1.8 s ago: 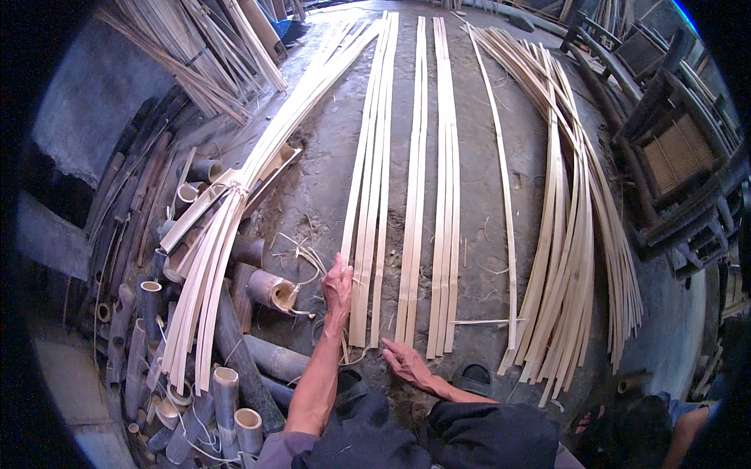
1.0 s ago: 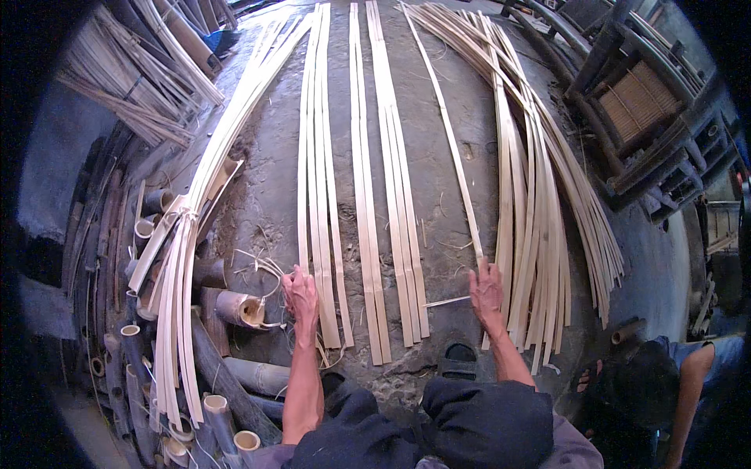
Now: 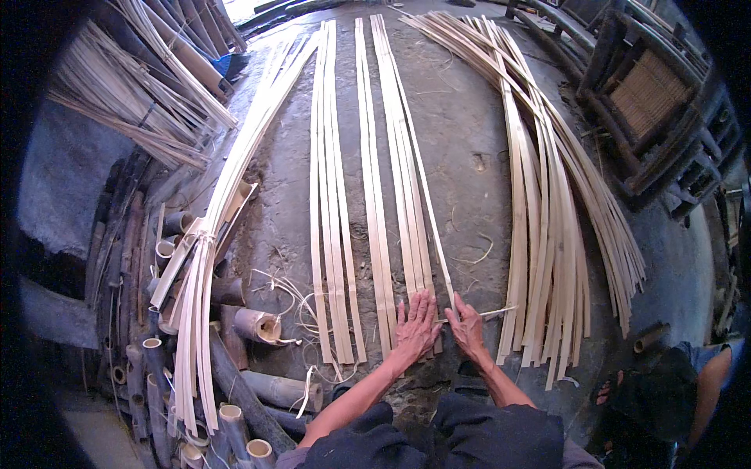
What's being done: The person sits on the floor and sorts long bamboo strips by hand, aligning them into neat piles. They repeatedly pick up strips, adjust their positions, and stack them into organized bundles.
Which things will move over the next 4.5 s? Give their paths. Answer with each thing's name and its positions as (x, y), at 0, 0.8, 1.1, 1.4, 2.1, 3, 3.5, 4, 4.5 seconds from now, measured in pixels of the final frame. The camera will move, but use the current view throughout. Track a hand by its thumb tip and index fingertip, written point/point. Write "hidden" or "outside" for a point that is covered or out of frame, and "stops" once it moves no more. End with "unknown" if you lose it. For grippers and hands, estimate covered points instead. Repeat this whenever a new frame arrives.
long bamboo strip: (399, 182) (399, 182) (399, 182) (399, 182) (398, 187) (390, 190) (385, 189) (386, 188) (376, 187)
right hand: (452, 307)/(459, 290) (441, 301)/(447, 283) (436, 303)/(441, 286) (436, 302)/(441, 283) (428, 300)/(437, 281) (402, 321)/(411, 297) (397, 322)/(406, 297) (400, 338)/(406, 312) (408, 341)/(409, 323)

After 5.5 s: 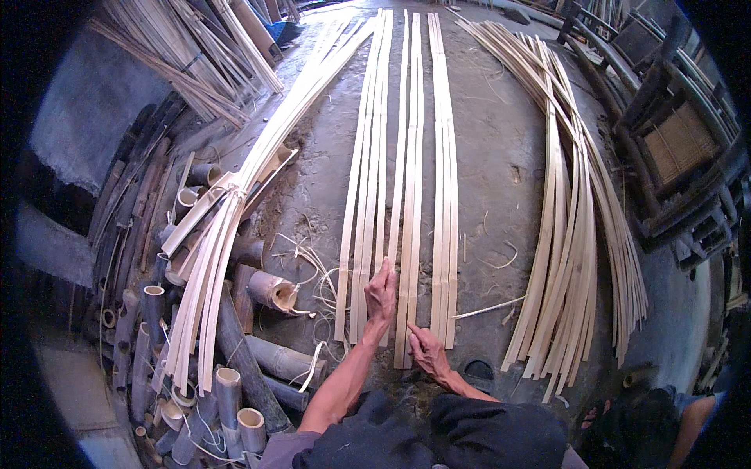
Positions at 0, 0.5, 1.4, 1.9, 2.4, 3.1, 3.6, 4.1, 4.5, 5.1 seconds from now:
long bamboo strip: (353, 176) (353, 176) (353, 175) (353, 187) (351, 183) (355, 177) (382, 174) (399, 175) (395, 172) (394, 172)
left hand: (391, 274)/(382, 260) (387, 272)/(380, 261) (350, 281)/(336, 264) (356, 281)/(341, 263) (353, 279)/(340, 263) (352, 280)/(343, 268) (390, 272)/(374, 255) (400, 276)/(390, 259) (396, 278)/(387, 263) (387, 292)/(384, 269)
right hand: (412, 337)/(409, 324) (391, 331)/(397, 306) (381, 329)/(393, 299) (381, 330)/(394, 298) (381, 329)/(392, 298) (391, 336)/(392, 318) (391, 330)/(393, 305) (394, 330)/(401, 307) (394, 329)/(398, 305) (390, 331)/(401, 298)

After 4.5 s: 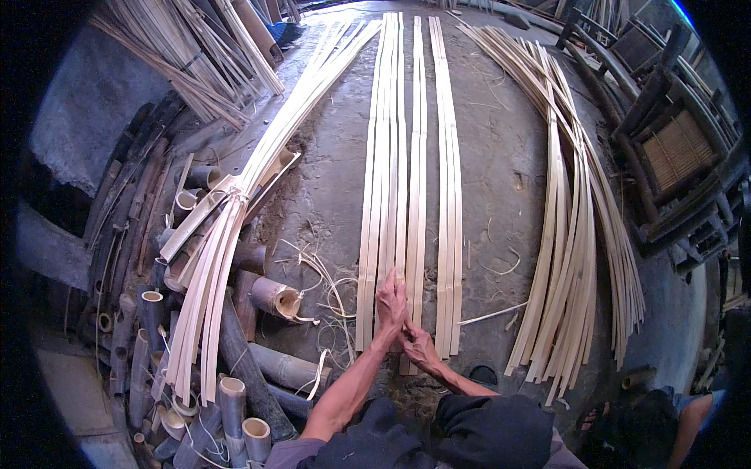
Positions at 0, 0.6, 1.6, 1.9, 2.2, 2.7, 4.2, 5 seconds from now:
long bamboo strip: (422, 178) (422, 178) (422, 178) (419, 178) (441, 181) stops
left hand: (401, 284)/(392, 269) (391, 299)/(389, 275) (409, 297)/(399, 273) (416, 293)/(409, 273) (417, 297)/(411, 271) (418, 299)/(408, 265) (417, 279)/(404, 263) (409, 286)/(397, 265)
right hand: (399, 335)/(403, 311) (394, 337)/(406, 304) (412, 325)/(427, 294) (417, 321)/(424, 296) (435, 314)/(433, 313) (428, 299)/(443, 280) (408, 329)/(421, 300) (413, 322)/(428, 298)

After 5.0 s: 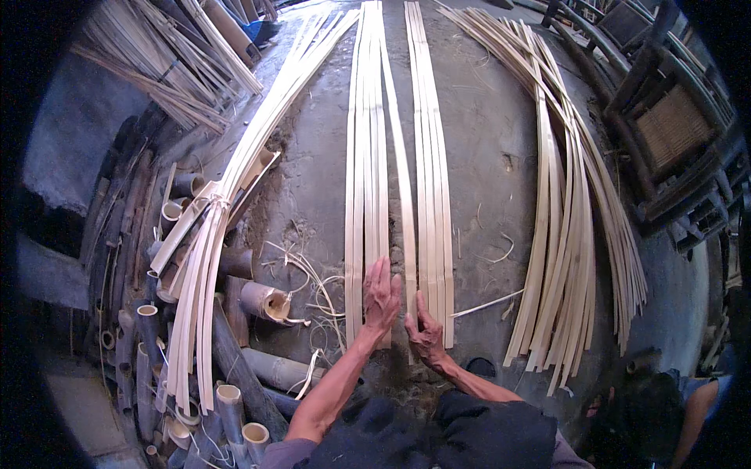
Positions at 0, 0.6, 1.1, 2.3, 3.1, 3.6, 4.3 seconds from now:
long bamboo strip: (350, 170) (350, 170) (350, 170) (350, 170) (346, 166) (393, 167) (405, 163)
short thin bamboo sliver: (488, 305) (488, 305) (488, 305) (498, 328) (515, 340) stops
left hand: (399, 279)/(385, 258) (419, 272)/(402, 253) (420, 268)/(399, 243) (395, 281)/(377, 257) (344, 254)/(339, 246) (394, 245)/(397, 248) (402, 251)/(402, 259)
right hand: (406, 316)/(420, 290) (409, 322)/(420, 298) (417, 318)/(422, 295) (486, 331)/(487, 326) (421, 344)/(419, 334) (394, 338)/(404, 306) (397, 333)/(409, 303)

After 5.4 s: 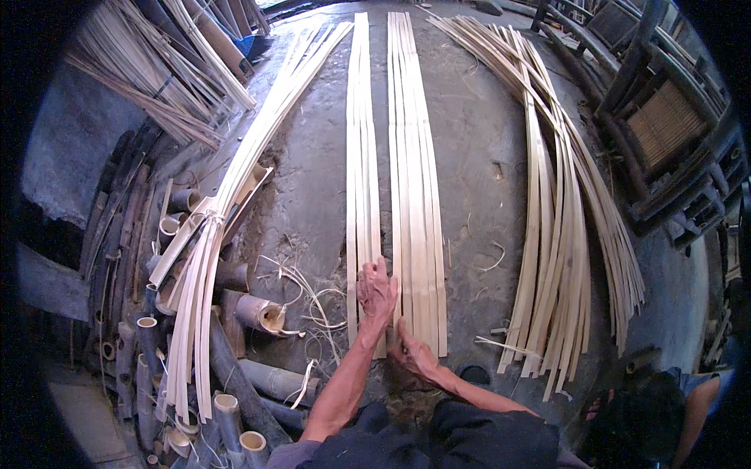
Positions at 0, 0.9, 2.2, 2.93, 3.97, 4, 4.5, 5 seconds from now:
long bamboo strip: (394, 176) (389, 198) stops
long bamboo strip: (351, 176) (350, 193) (371, 175) (391, 179) (386, 192) stops
long bamboo strip: (359, 176) (359, 176) (359, 176) (359, 176) (345, 190) (345, 188) (373, 184) (380, 184)
left hand: (393, 279)/(378, 261) (355, 269)/(339, 253) (387, 263)/(377, 258) (395, 273)/(386, 264) (351, 282)/(341, 274) (353, 281)/(346, 277) (379, 263)/(381, 276) (383, 268)/(381, 278)
right hand: (394, 349)/(402, 317) (397, 346)/(405, 314) (381, 350)/(390, 314) (384, 348)/(396, 319) (393, 352)/(388, 327) (392, 353)/(389, 328) (380, 351)/(388, 319) (378, 351)/(387, 318)

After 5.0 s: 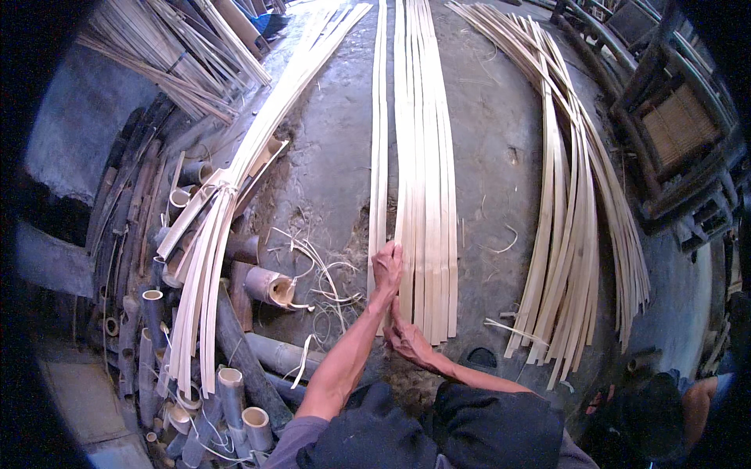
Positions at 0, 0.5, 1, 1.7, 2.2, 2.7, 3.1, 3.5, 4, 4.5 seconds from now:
long bamboo strip: (383, 158) (383, 158) (383, 158) (383, 158) (383, 158) (383, 158) (383, 158) (386, 175) stops
long bamboo strip: (374, 158) (374, 158) (374, 158) (354, 156) (384, 157) (391, 164) stops
left hand: (396, 245)/(393, 255) (397, 258)/(395, 260) (377, 265)/(361, 244) (352, 242)/(347, 243) (384, 246)/(382, 251) (390, 266)/(381, 256) (388, 270)/(379, 256) (385, 269)/(371, 254) (382, 270)/(376, 255) (385, 265)/(381, 252)
right hand: (386, 329)/(398, 296) (396, 330)/(404, 296) (393, 328)/(402, 296) (386, 329)/(386, 304) (382, 330)/(389, 297) (385, 329)/(384, 305) (387, 329)/(388, 304) (385, 323)/(389, 297) stops

